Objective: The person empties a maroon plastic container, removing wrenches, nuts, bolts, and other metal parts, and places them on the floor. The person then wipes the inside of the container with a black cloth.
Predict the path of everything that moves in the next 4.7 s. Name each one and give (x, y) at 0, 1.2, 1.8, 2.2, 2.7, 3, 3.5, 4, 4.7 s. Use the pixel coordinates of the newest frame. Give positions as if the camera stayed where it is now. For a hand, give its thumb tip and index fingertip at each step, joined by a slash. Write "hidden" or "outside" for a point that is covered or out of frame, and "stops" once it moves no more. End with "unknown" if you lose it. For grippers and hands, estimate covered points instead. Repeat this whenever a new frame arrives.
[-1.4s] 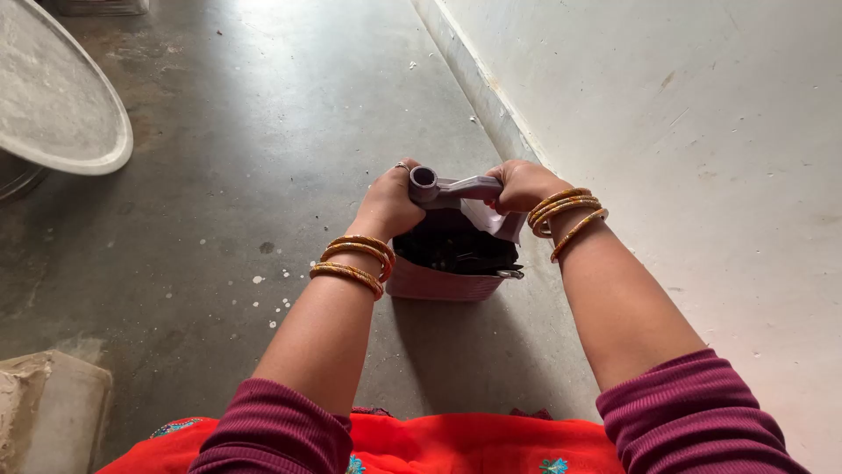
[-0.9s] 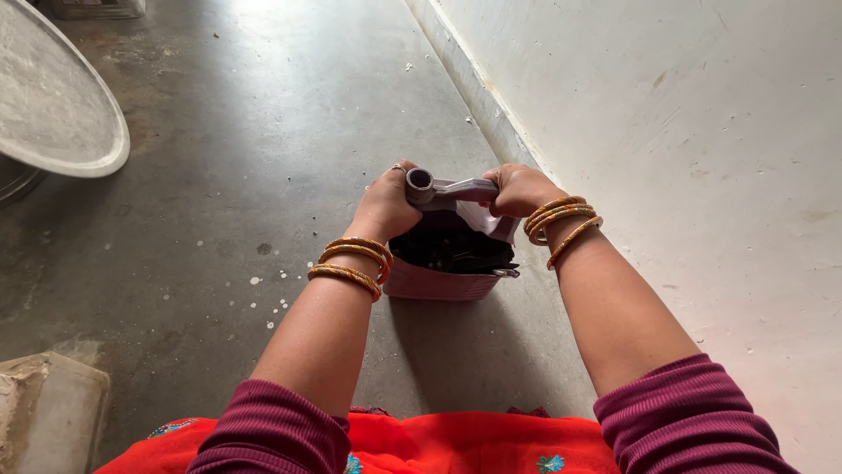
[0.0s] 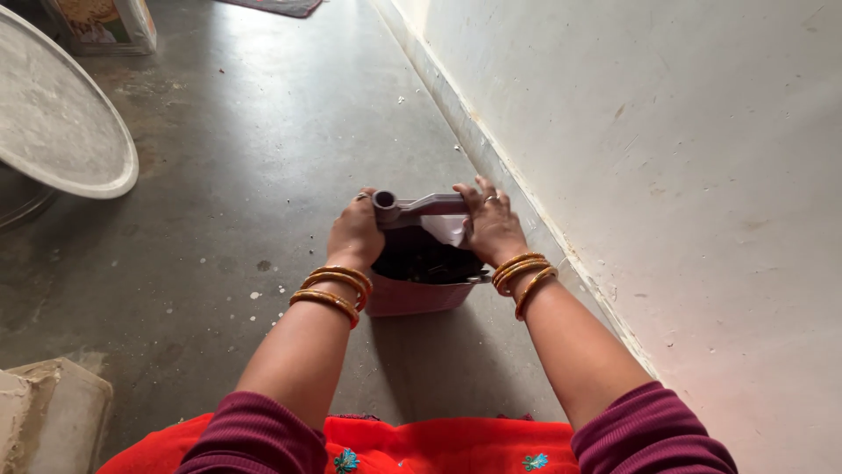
maroon cut-open plastic jug: (421, 255) (406, 246) (406, 246) (406, 246) (406, 244) (407, 243) (404, 244) stops
round metal bearing part: hidden hidden hidden hidden hidden hidden hidden (320, 263) (281, 290)
left hand: (366, 223)/(376, 196) (398, 241)/(398, 208) (395, 243)/(400, 226) (380, 238)/(387, 226) (384, 246)/(387, 232) (385, 245)/(387, 232) (374, 236)/(375, 226) (278, 234)/(278, 242) (236, 228)/(236, 239)
right hand: (467, 219)/(457, 185) (441, 230)/(432, 222) (427, 261)/(422, 254) (423, 271)/(422, 268) (399, 262)/(402, 264) (398, 260)/(398, 262) (392, 240)/(391, 240) (331, 247)/(336, 244) (263, 301)/(269, 302)

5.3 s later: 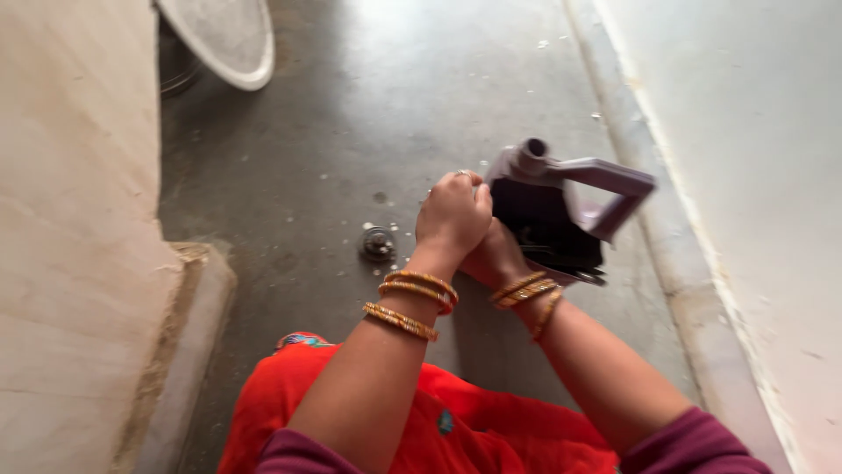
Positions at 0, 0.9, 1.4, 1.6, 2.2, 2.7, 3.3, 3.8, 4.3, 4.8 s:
pair of wrenches, one dark and one shiny: hidden hidden (561, 241) (584, 252) (390, 258) (352, 257) (369, 267) stops
left hand: (485, 186)/(478, 183) (511, 242)/(517, 230) (508, 231)/(512, 215) (502, 215)/(505, 198) (360, 155)/(367, 166) (407, 163)/(398, 164) (505, 206)/(513, 190) (493, 232)/(509, 211) (490, 234)/(505, 217) (492, 240)/(506, 222)
right hand: (446, 240)/(450, 234) (550, 271)/(545, 262) (591, 270)/(594, 270) (598, 270)/(604, 279) (409, 279)/(404, 273) (354, 294)/(350, 282) (525, 227)/(522, 218) (501, 229)/(502, 221) (516, 231)/(517, 232) (543, 248)/(550, 235)

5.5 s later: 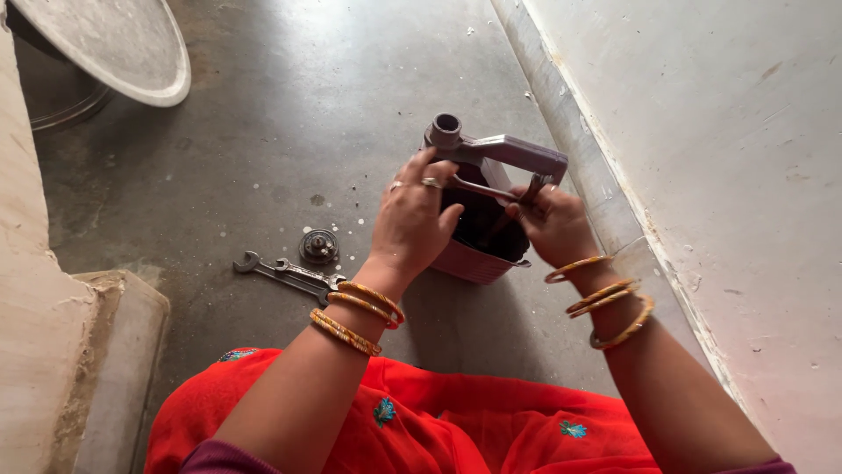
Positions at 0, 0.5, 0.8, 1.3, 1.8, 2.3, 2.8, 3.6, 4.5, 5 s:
small shiny open-ended wrench: (482, 190) (463, 186) (477, 188) (485, 190) (494, 189) (470, 196) (363, 212) (325, 213) (273, 198) (273, 198)
slim dark ring spanner: (516, 211) (524, 183) (508, 194) (498, 201) (497, 175) (470, 181) (266, 168) (271, 208) (263, 201) (263, 201)
left hand: (459, 205)/(449, 165) (456, 218)/(461, 222) (465, 213)/(476, 217) (465, 212)/(480, 213) (452, 211)/(471, 184) (438, 195)/(451, 184) (260, 178)/(261, 182) (241, 223)/(252, 228) (363, 132)/(376, 136) (425, 185)/(426, 165)
right hand: (509, 209)/(507, 195) (548, 156)/(539, 152) (548, 156)/(532, 155) (537, 163)/(519, 150) (502, 183)/(481, 169) (476, 188)/(454, 173) (370, 196)/(361, 195) (323, 207)/(321, 202) (394, 220)/(375, 216) (455, 210)/(444, 204)

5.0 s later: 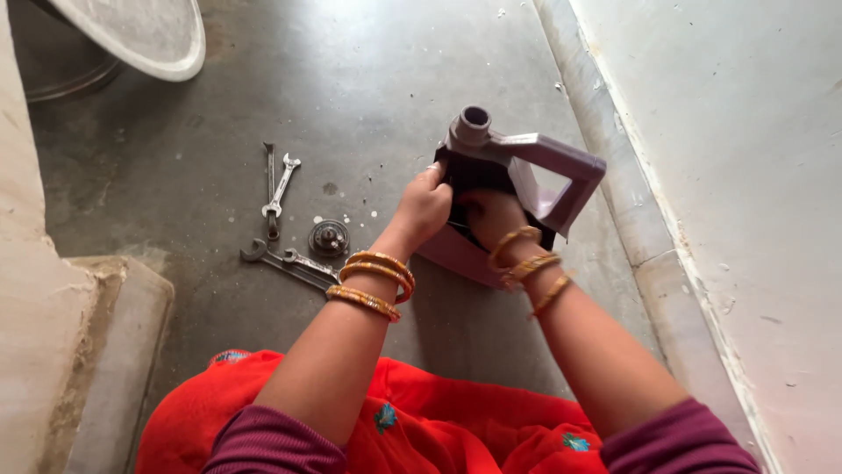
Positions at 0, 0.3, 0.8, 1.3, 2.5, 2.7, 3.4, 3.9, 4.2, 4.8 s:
long offset ring spanner: hidden hidden (474, 213) (459, 190) (435, 178) (436, 177) (446, 173) (492, 226) (490, 236) (490, 239)
large silver open-ended wrench: hidden hidden hidden hidden hidden hidden (530, 184) (516, 226) (517, 239) (513, 242)
left hand: (442, 181)/(444, 159) (439, 181)/(454, 158) (462, 188)/(462, 167) (440, 163)/(447, 172) (453, 195)/(456, 192) (452, 197)/(455, 195) (452, 160)/(457, 159) (505, 193)/(511, 193) (508, 204)/(510, 209) (510, 207)/(510, 207)
right hand: (473, 209)/(461, 201) (456, 209)/(448, 203) (490, 230)/(479, 216) (489, 231)/(484, 208) (445, 181)/(438, 191) (452, 192)/(450, 199) (555, 160)/(539, 154) (540, 164)/(517, 165) (534, 174)/(505, 173) (536, 178)/(505, 172)

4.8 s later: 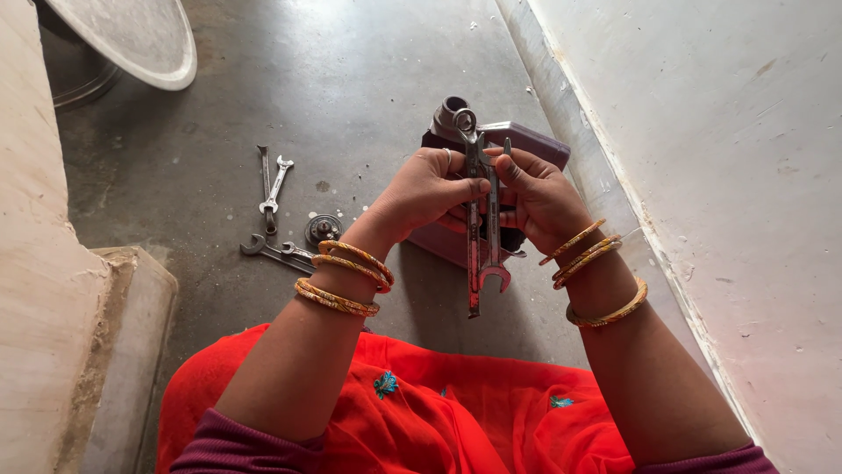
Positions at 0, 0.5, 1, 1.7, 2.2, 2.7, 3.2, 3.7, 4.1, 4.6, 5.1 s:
long offset ring spanner: (472, 213) (463, 194) (556, 92) (565, 77) (448, 74) (383, 179) (305, 196) (290, 183) stops
large silver open-ended wrench: (492, 215) (482, 199) (541, 118) (552, 98) (457, 84) (405, 196) (356, 204) (334, 191) (304, 195) stops
left hand: (488, 182)/(488, 185) (476, 167)/(467, 175) (493, 150)/(457, 159) (545, 204)/(565, 191) (565, 237)/(544, 226) (385, 201)/(389, 212) (296, 209)/(302, 219) (277, 201)/(289, 206) (302, 143)/(308, 141) (438, 224)/(453, 207) (434, 225)/(449, 211)
right hand: (509, 157)/(483, 155) (481, 175)/(450, 203) (572, 79)/(547, 79) (594, 66)/(569, 59) (451, 83)/(451, 93) (387, 161)/(375, 164) (354, 181)/(343, 185) (349, 157)/(339, 183) (332, 199)/(324, 207) (477, 228)/(475, 233) (470, 231)/(465, 235)

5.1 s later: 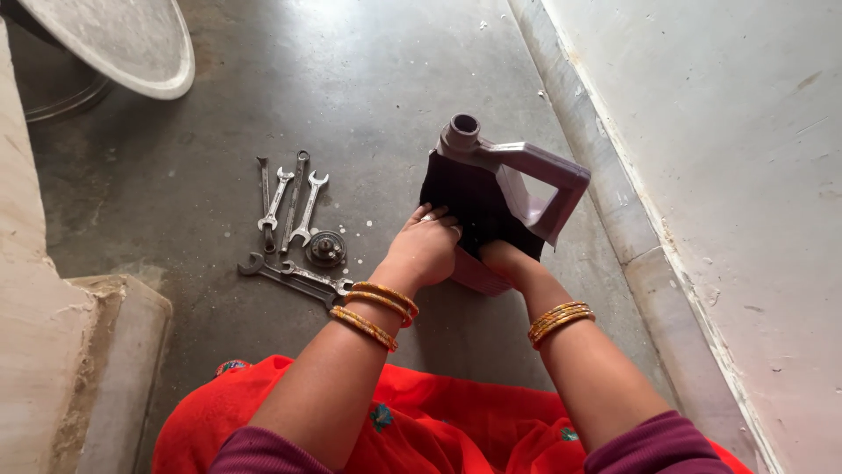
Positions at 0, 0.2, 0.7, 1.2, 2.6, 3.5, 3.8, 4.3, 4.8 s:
rusty metal flange bracket: hidden hidden (477, 203) (324, 161) (231, 231) stops
small dark metal part: hidden hidden hidden hidden hidden hidden hidden (467, 239) (362, 181)
left hand: (442, 243)/(459, 227) (444, 237)/(462, 214) (462, 224)/(462, 191) (309, 154)/(308, 148) (451, 230)/(459, 215) (452, 233)/(455, 197) (452, 233)/(455, 198) (453, 233)/(465, 212) (366, 191)/(364, 179)
right hand: (480, 246)/(475, 249) (487, 244)/(479, 235) (508, 232)/(495, 215) (410, 205)/(395, 176) (481, 252)/(477, 254) (461, 242)/(458, 235) (458, 243)/(459, 232) (470, 245)/(462, 227) (409, 214)/(404, 195)

